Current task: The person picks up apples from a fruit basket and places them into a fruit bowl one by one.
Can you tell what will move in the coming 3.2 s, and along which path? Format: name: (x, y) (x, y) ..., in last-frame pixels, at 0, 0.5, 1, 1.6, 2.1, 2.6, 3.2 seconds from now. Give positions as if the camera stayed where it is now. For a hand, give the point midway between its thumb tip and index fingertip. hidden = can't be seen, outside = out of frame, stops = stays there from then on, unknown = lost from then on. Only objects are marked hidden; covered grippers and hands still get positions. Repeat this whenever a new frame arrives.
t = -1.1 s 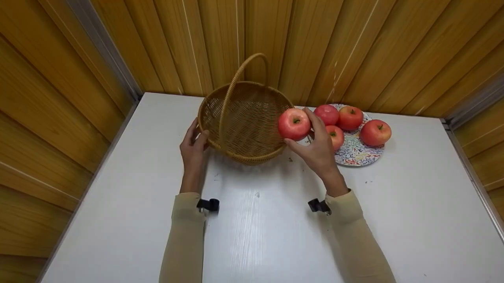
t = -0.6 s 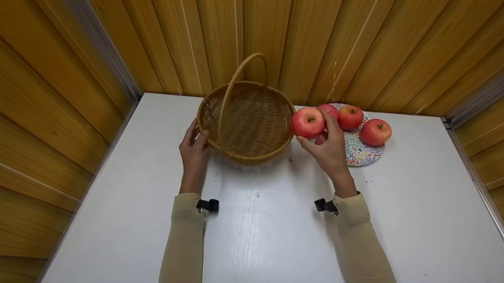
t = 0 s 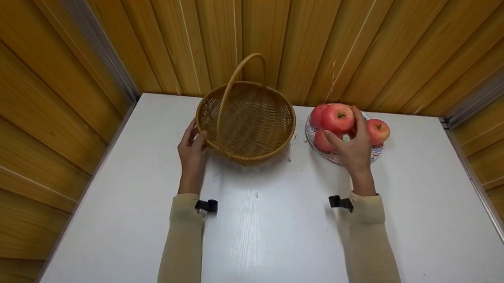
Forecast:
red apple: (338, 118) (356, 122) (361, 127) (359, 134) (358, 139) stops
right hand: (343, 121) (363, 123) (368, 127) (367, 135) (364, 140) (361, 142) (360, 144)

